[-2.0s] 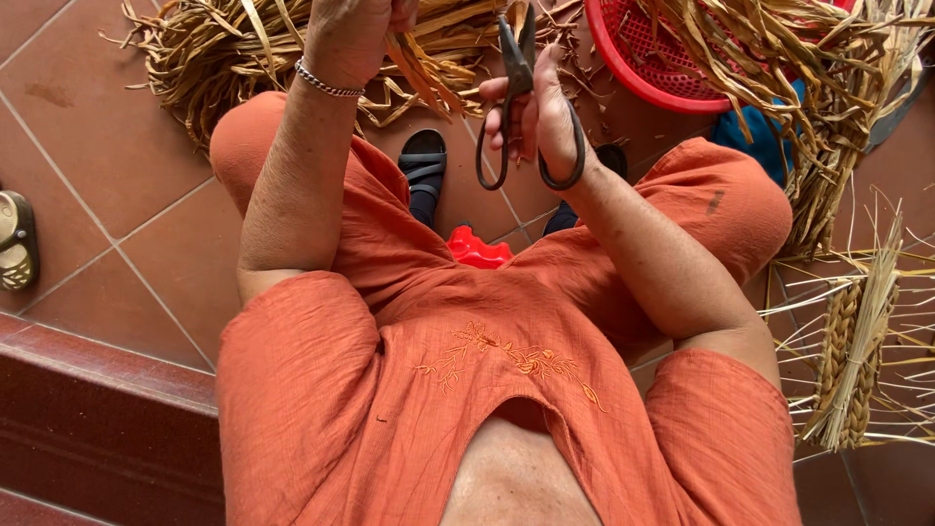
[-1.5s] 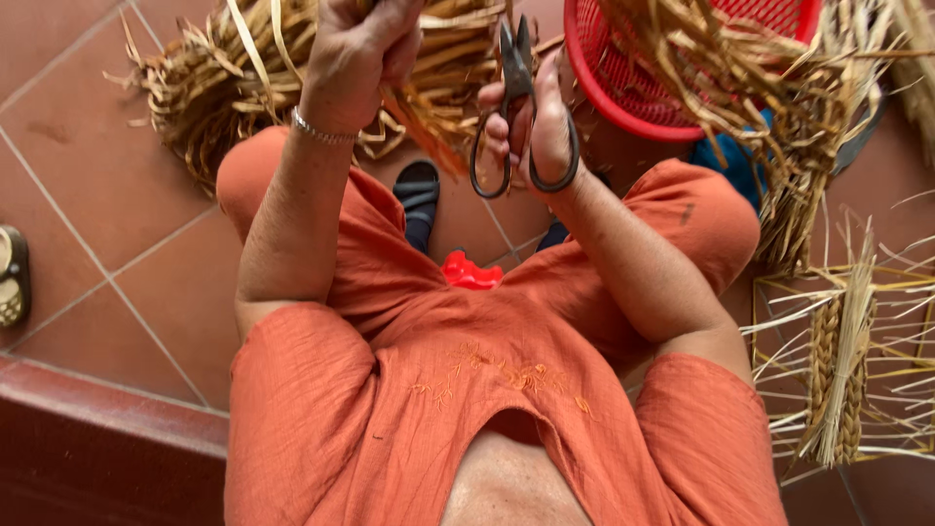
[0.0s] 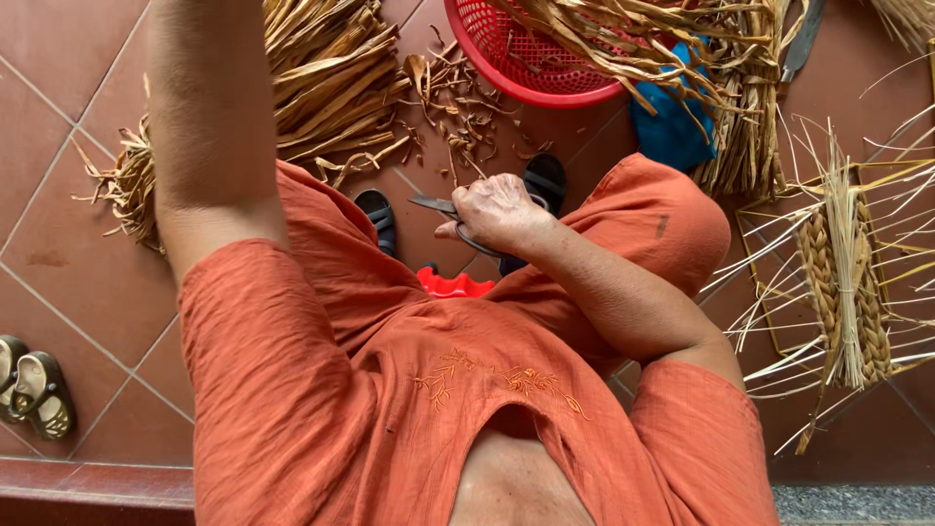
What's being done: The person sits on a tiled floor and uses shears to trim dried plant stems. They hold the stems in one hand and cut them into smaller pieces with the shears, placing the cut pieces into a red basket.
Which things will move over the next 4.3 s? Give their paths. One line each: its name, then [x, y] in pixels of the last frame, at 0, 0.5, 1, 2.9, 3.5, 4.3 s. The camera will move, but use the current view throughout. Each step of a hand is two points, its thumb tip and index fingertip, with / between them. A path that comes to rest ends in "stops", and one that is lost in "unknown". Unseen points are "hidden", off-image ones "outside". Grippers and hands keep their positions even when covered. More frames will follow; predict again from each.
black metal shears: [459, 216] [550, 221] [476, 253] [437, 90] outside outside
small bunch of dried stems: hidden hidden hidden hidden [369, 18] [296, 23]
right hand: [438, 234]/[473, 212] [478, 235]/[490, 228] [453, 267]/[485, 244] [421, 115]/[441, 76] [419, 4]/outside [383, 1]/outside

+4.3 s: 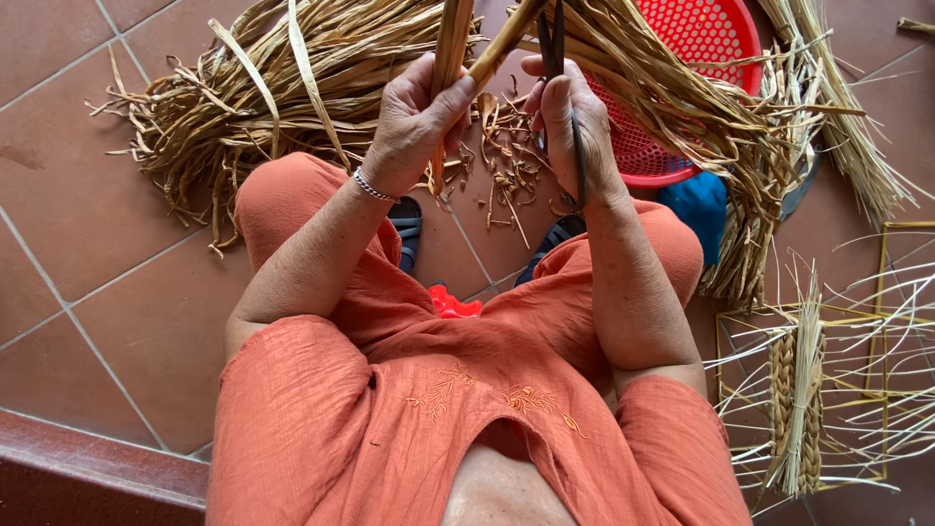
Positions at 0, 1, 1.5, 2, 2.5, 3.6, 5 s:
black metal shears: [558, 73] [541, 80] [540, 79] [536, 79] [534, 82] [587, 77] [532, 88]
small bunch of dried stems: [456, 61] [464, 66] [466, 64] [462, 68] [459, 68] [458, 81] [471, 81]
left hand: [466, 84]/[469, 85] [469, 97]/[474, 94] [472, 102]/[476, 101] [466, 103]/[468, 101] [461, 107]/[463, 106] [459, 129]/[459, 124] [453, 111]/[457, 114]
right hand: [561, 81]/[526, 66] [566, 78]/[516, 80] [563, 85]/[515, 88] [558, 82]/[515, 99] [559, 81]/[513, 97] [625, 53]/[548, 75] [561, 67]/[512, 100]

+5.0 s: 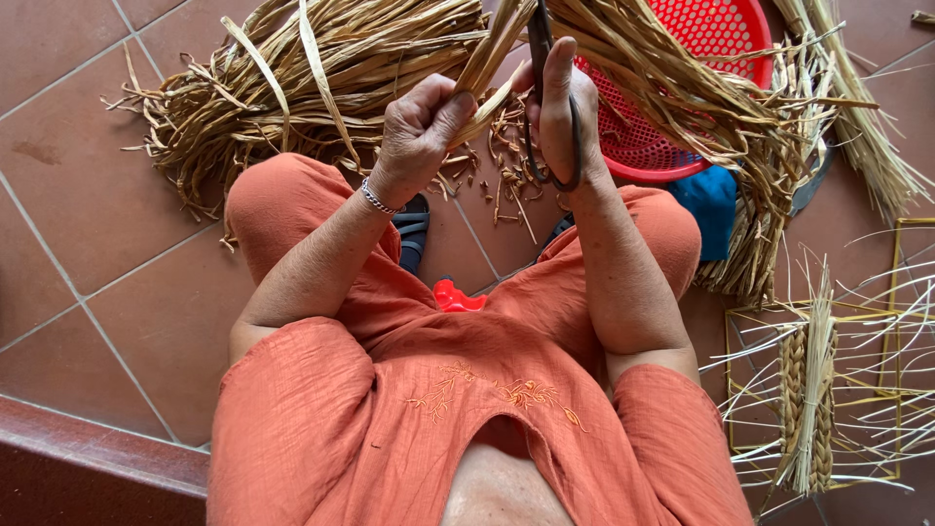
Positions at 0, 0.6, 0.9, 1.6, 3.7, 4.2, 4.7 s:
black metal shears: [544, 76] [550, 73] [558, 59] [541, 68] [588, 67] [579, 72] [556, 36]
small bunch of dried stems: [482, 70] [468, 75] [477, 87] [495, 104] [564, 65] [559, 77] [535, 38]
left hand: [464, 100]/[469, 103] [455, 107]/[458, 107] [457, 105]/[472, 102] [468, 122]/[485, 104] unknown
right hand: [574, 53]/[523, 89] [586, 54]/[528, 82] [581, 52]/[535, 68] [556, 69]/[525, 78] [546, 75]/[554, 77] [540, 95]/[550, 95] [520, 51]/[526, 58]

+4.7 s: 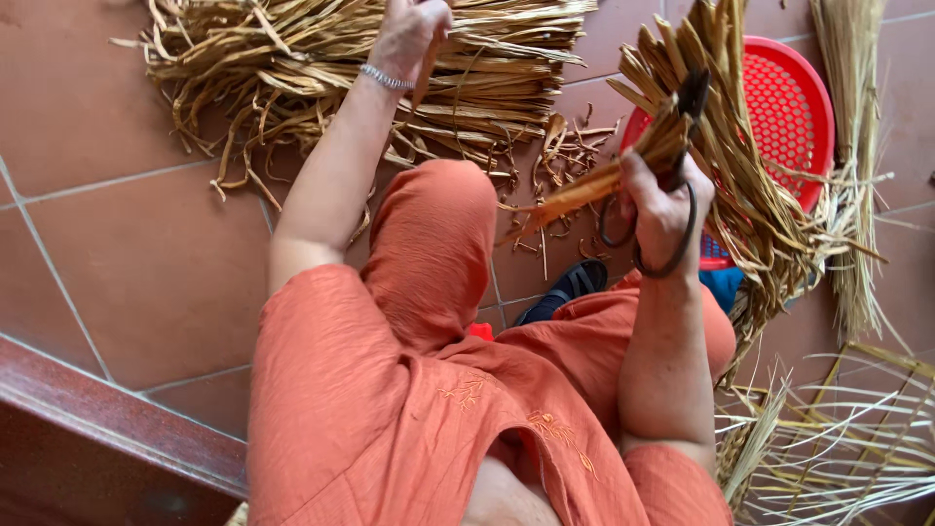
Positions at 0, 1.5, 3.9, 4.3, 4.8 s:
black metal shears: [672, 158] [605, 212] [629, 235] [638, 256] [605, 255]
small bunch of dried stems: [650, 149] [575, 175] [609, 263] [455, 187] [503, 243]
right hand: [630, 156]/[631, 161] [558, 189]/[569, 171] [618, 221]/[595, 222] [592, 265]/[595, 246] [566, 265]/[569, 251]

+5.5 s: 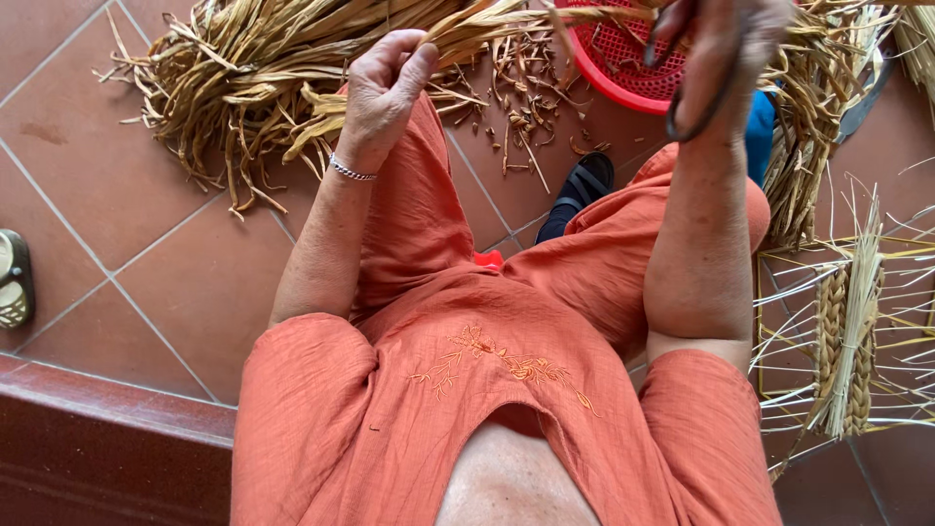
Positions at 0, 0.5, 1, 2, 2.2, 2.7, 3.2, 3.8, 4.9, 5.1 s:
black metal shears: [709, 51] [523, 101] [575, 61] [577, 42] [574, 43] [571, 48] [550, 67] [558, 63] [560, 51] [553, 59]
small bunch of dried stems: [438, 44] [423, 22] [446, 35] [443, 33] [444, 33] [437, 26] [422, 16] [429, 29] stops
left hand: [434, 53]/[439, 41] [409, 42]/[410, 27] [421, 59]/[421, 42] [416, 58]/[415, 43] [415, 59]/[413, 45] [409, 54]/[407, 38] [404, 47]/[400, 31] [409, 52]/[405, 38] [413, 59]/[410, 47] [412, 57]/[408, 46]
right hand: outside [561, 68]/[487, 114] [596, 51]/[541, 70] [606, 40]/[542, 44] [606, 45]/[544, 57] [601, 45]/[539, 44] [586, 46]/[517, 67] [607, 36]/[523, 77] [596, 46]/[533, 67] [579, 49]/[520, 44]

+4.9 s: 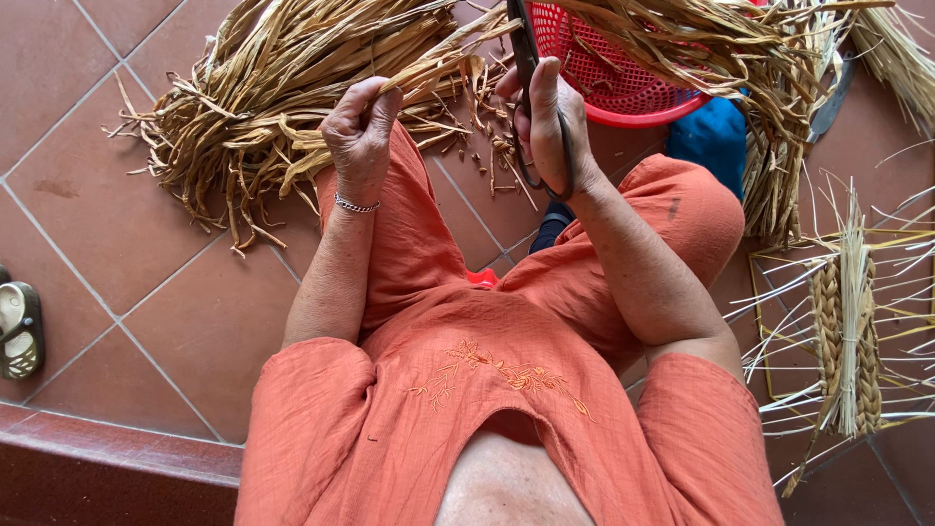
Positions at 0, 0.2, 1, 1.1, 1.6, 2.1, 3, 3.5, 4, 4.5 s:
black metal shears: [529, 76] [523, 83] [502, 117] [494, 124] [507, 94] [523, 66] [501, 55] [507, 55] [504, 53] [550, 39]
small bunch of dried stems: [416, 73] [411, 70] [392, 61] [395, 61] [407, 71] [421, 104] [415, 101] [416, 103] [416, 102] [407, 113]
left hand: [395, 93]/[392, 83] [394, 91]/[390, 82] [379, 86]/[375, 74] [380, 86]/[376, 74] [390, 94]/[386, 82] [420, 106]/[417, 101] [413, 107]/[406, 100] [413, 112]/[406, 104] [415, 112]/[408, 105] [403, 117]/[398, 112]
right hand: [559, 69]/[507, 93] [544, 72]/[493, 73] [533, 79]/[474, 122] [522, 87]/[466, 134] [549, 62]/[476, 102] [560, 34]/[497, 75] [526, 36]/[476, 57] [518, 37]/[487, 59] [528, 36]/[481, 64] outside/[519, 37]

